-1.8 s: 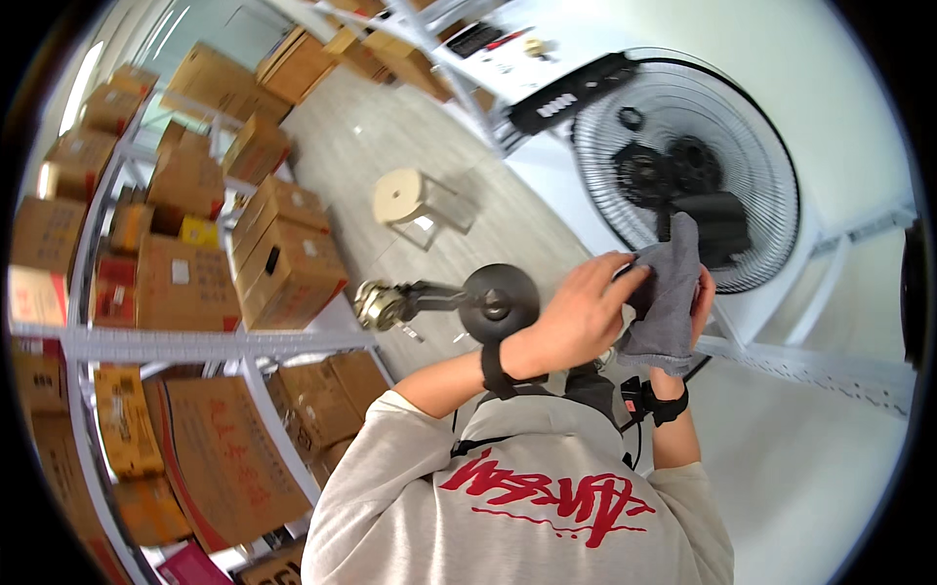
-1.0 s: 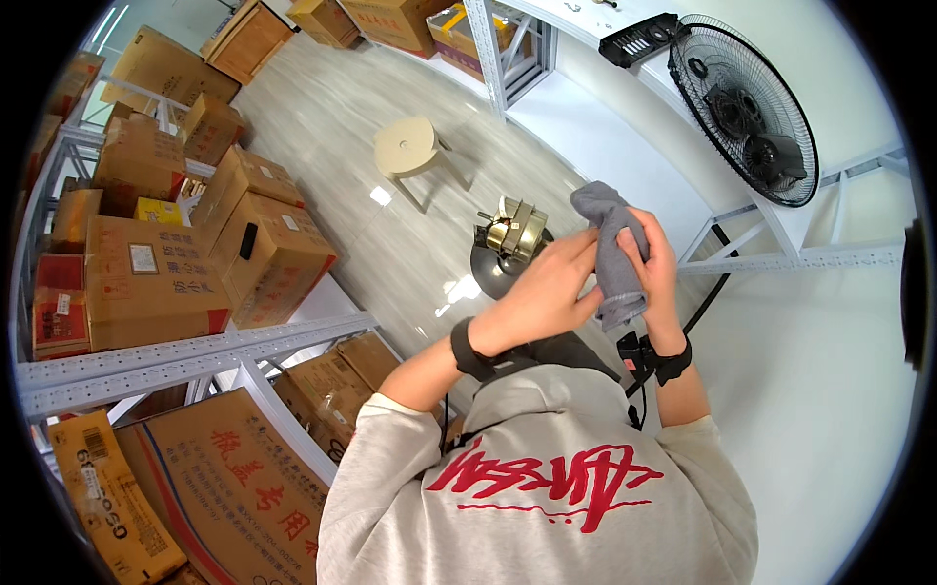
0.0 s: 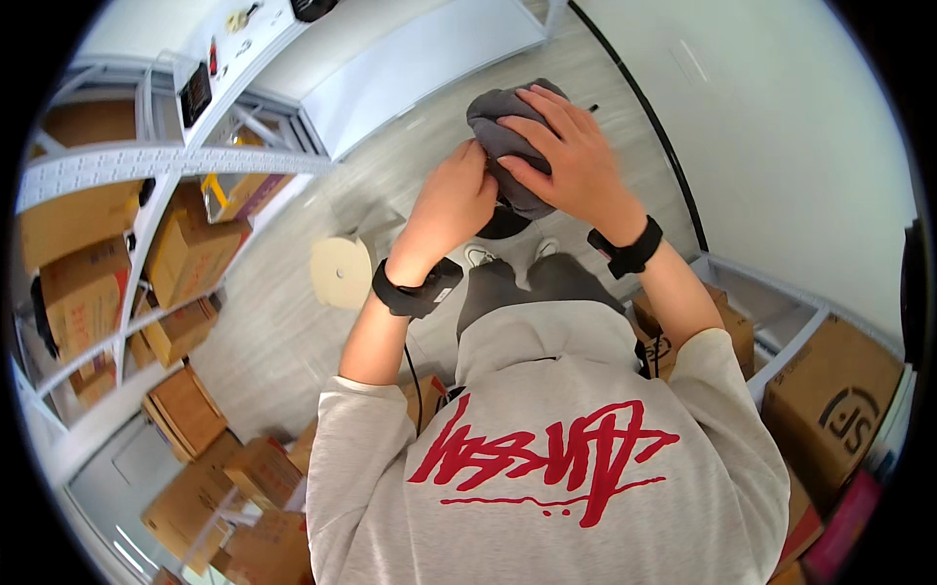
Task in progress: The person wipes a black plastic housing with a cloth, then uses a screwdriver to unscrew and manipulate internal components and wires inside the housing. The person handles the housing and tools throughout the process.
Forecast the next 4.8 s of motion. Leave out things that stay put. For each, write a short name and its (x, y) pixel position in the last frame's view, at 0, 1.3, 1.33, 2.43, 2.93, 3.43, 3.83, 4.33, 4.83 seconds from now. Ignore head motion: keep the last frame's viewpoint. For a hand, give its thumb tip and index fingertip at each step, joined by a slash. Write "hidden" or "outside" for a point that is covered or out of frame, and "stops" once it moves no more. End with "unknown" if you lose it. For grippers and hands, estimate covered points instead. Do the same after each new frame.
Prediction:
gray cloth: (509, 139) (525, 179) (523, 185) (630, 320) (634, 280) (622, 271) (623, 278) (647, 272) (710, 274)
fan stand with motor: (502, 216) (485, 151) (481, 151) (440, 170) stops
small metal screw: hidden hidden hidden hidden hidden (588, 219) (614, 225) (657, 235) (714, 268)
left hand: (485, 172)/(489, 153) (520, 142)/(514, 119) (518, 141)/(512, 114) (612, 242)/(610, 231) (593, 221)/(591, 217) (586, 220)/(587, 215) (587, 218)/(586, 213) (653, 235)/(655, 230) (699, 266)/(708, 250)
right hand: (511, 156)/(514, 119) (534, 185)/(558, 179) (533, 194)/(557, 187) (655, 330)/(649, 325) (651, 290)/(647, 286) (637, 283)/(636, 277) (638, 289)/(635, 283) (664, 286)/(660, 278) (738, 298)/(737, 278)

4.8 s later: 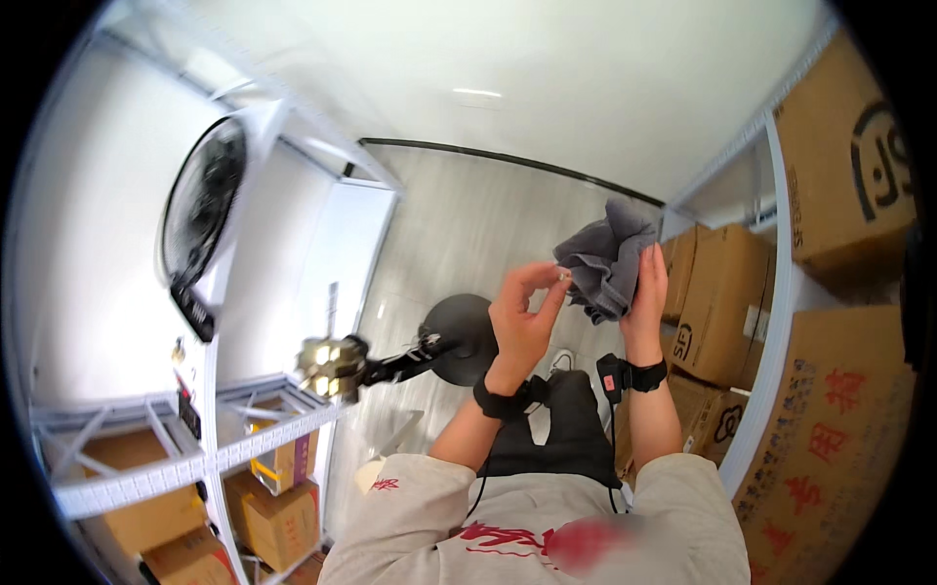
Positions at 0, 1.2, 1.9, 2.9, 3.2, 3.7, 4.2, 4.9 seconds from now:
gray cloth: (603, 263) (194, 398) (178, 360) (202, 339) (226, 347) (360, 394) (393, 370) (374, 355)
fan stand with motor: (395, 366) (395, 366) (395, 366) (395, 366) (395, 366) (395, 366) (417, 331) (397, 348)
small metal screw: (564, 275) (194, 418) (192, 372) (183, 376) hidden hidden hidden hidden
left hand: (561, 283)/(548, 264) (203, 417)/(199, 412) (201, 374)/(196, 371) (207, 368)/(198, 362) (231, 342)/(220, 334) (308, 335)/(313, 308) (329, 337)/(334, 309) (330, 348)/(334, 318)
right hand: (650, 248)/(636, 229) (183, 376)/(187, 367) (171, 345)/(176, 339) (184, 333)/(207, 308) (200, 363)/(226, 321) (368, 394)/(394, 371) (407, 354)/(399, 323) (376, 343)/(385, 318)

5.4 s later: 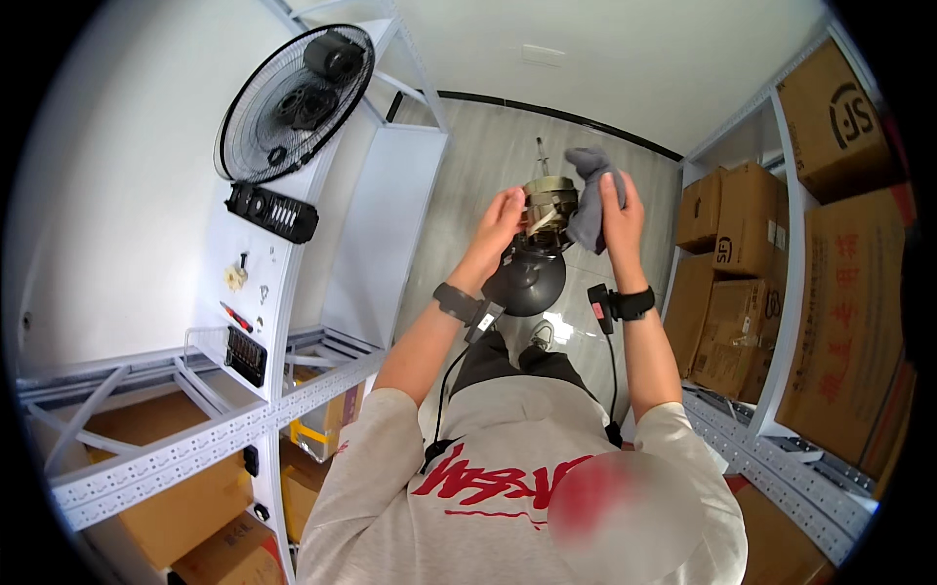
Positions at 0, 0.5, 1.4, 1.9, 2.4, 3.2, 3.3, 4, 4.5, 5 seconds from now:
gray cloth: (593, 200) (556, 202) (589, 210) (569, 203) (567, 207) (527, 221) (472, 228) (238, 259) (231, 258) (181, 266)
fan stand with motor: (540, 238) (530, 241) (549, 239) (536, 239) (500, 243) stops
left hand: (522, 192)/(528, 189) (504, 186)/(528, 190) (552, 201)/(543, 196) (535, 187)/(544, 196) (505, 194)/(523, 197) (485, 231)/(484, 198) (441, 236)/(448, 207) (206, 265)/(210, 256) (209, 285)/(219, 271) (219, 321)/(225, 307)
right hand: (597, 181)/(596, 170) (565, 183)/(577, 166) (598, 181)/(576, 166) (573, 199)/(581, 174) (575, 198)/(585, 175) (590, 185)/(534, 162) (525, 186)/(468, 173) (251, 238)/(248, 218) (222, 212)/(229, 226) (166, 238)/(175, 253)

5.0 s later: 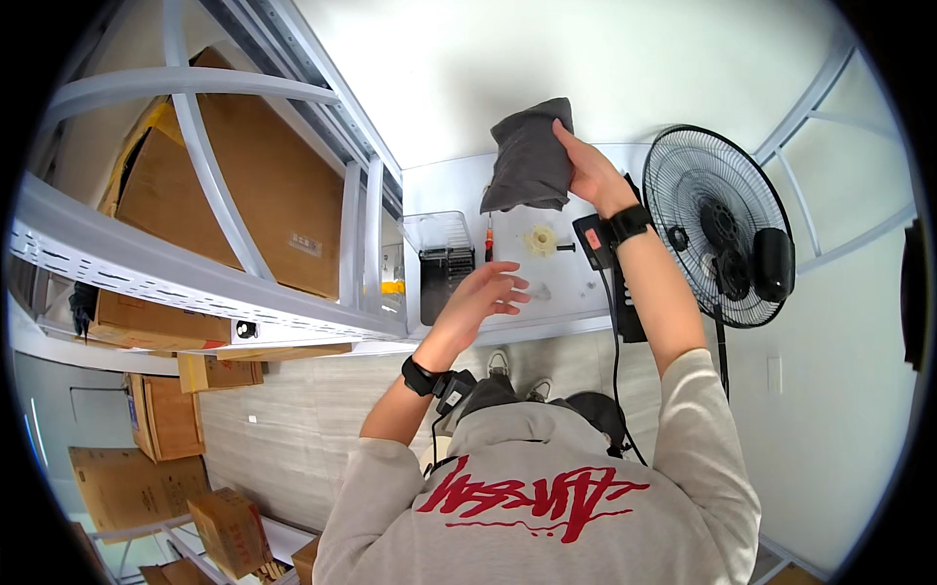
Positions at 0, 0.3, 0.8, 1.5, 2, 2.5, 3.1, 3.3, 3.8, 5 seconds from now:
gray cloth: (530, 158) (506, 180) stops
fan stand with motor: (603, 420) (603, 420) (603, 420) (603, 420) (603, 420) (603, 420) (603, 420) (603, 420) (628, 507) (625, 498)
red-handled screwdriver: (489, 241) (489, 241) (490, 240) (544, 256) (652, 416) (632, 442) (618, 442) (613, 441) (620, 456) (606, 434)
left hand: (507, 279)/(518, 268) (491, 268)/(501, 258) (478, 280)/(490, 284) (527, 306)/(535, 312) (616, 412)/(616, 417) (610, 448)/(619, 447) (612, 443)/(610, 447) (609, 444)/(607, 446) (619, 461)/(621, 460) (606, 438)/(610, 438)
right hand: (558, 121)/(535, 134) (548, 149)/(550, 153) (488, 257)/(501, 254) (546, 272)/(555, 286) (636, 428)/(637, 423) (617, 456)/(616, 449) (598, 474)/(598, 470) (613, 483)/(624, 494) (635, 470)/(647, 503) (645, 468)/(655, 498)

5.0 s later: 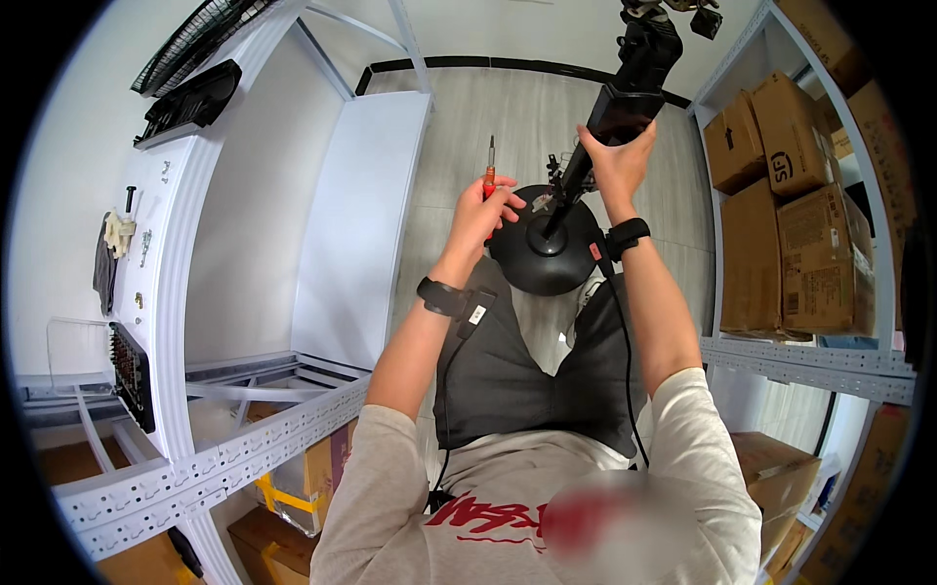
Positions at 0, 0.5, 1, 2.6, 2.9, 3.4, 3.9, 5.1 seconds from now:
fan stand with motor: (609, 124) (627, 151) (635, 163) (614, 133) stops
red-handled screwdriver: (489, 183) (484, 202) (467, 217) (549, 182) (523, 157) (305, 59) (264, 50) (581, 184)
black slotted plastic housing: (190, 104) (190, 104) (190, 104) (190, 104) (190, 104) (184, 112) (146, 120) (496, 182)
left hand: (504, 188)/(512, 185) (500, 208)/(508, 203) (485, 224)/(493, 219) (554, 178)/(568, 185) (415, 122)/(407, 119) (214, 96)/(240, 87) (196, 106)/(222, 90) (431, 185)/(492, 179)
right hand: (583, 129)/(647, 120) (589, 158)/(648, 130) (597, 175)/(653, 142) (562, 203)/(550, 209) (506, 166)/(500, 174) (289, 69)/(300, 77) (249, 55)/(260, 74) (565, 211)/(551, 180)

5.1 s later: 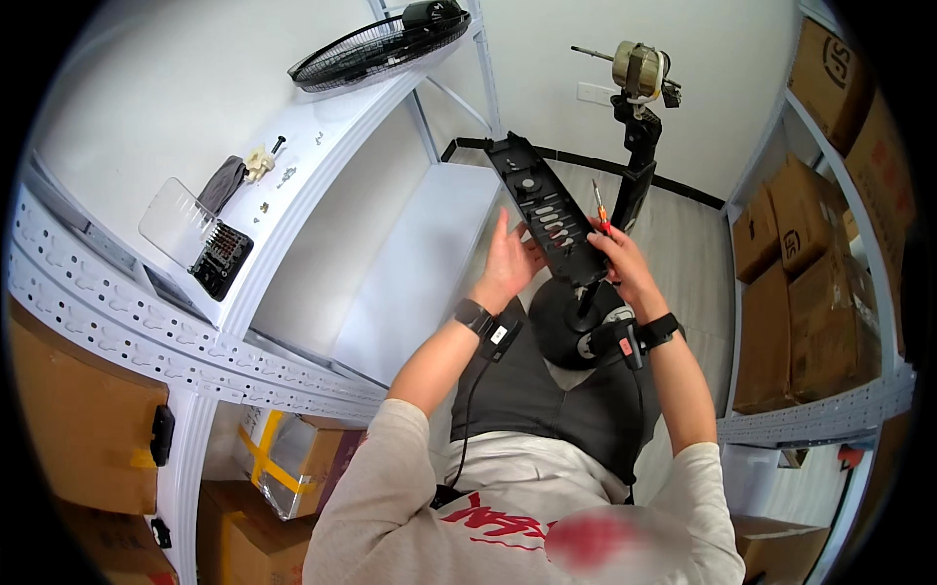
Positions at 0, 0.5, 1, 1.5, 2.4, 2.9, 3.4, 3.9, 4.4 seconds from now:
red-handled screwdriver: (603, 222) (588, 260) (607, 279) (570, 295) (558, 231) (538, 220) (550, 218) (543, 226) (538, 235)
black slotted plastic housing: (546, 209) (536, 232) (524, 237) (499, 238) (490, 241) (526, 245) (524, 233) (533, 241) (533, 245)
white round timer switch with wires: hidden hidden (576, 277) (567, 264) (551, 243) (539, 231) (546, 225) (540, 233) (537, 241)
left hand: (503, 208)/(544, 217) (505, 232)/(537, 251) (497, 241)/(534, 255) (481, 254)/(514, 259) (477, 256)/(506, 257) (514, 251)/(540, 259) (519, 244)/(527, 240) (529, 254)/(535, 246) (533, 258)/(533, 249)
right hand: (590, 237)/(584, 221) (583, 271)/(583, 265) (597, 281)/(599, 293) (577, 300)/(578, 300) (542, 249)/(557, 247) (537, 240)/(534, 214) (544, 236)/(543, 206) (543, 243)/(538, 218) (542, 252)/(535, 227)

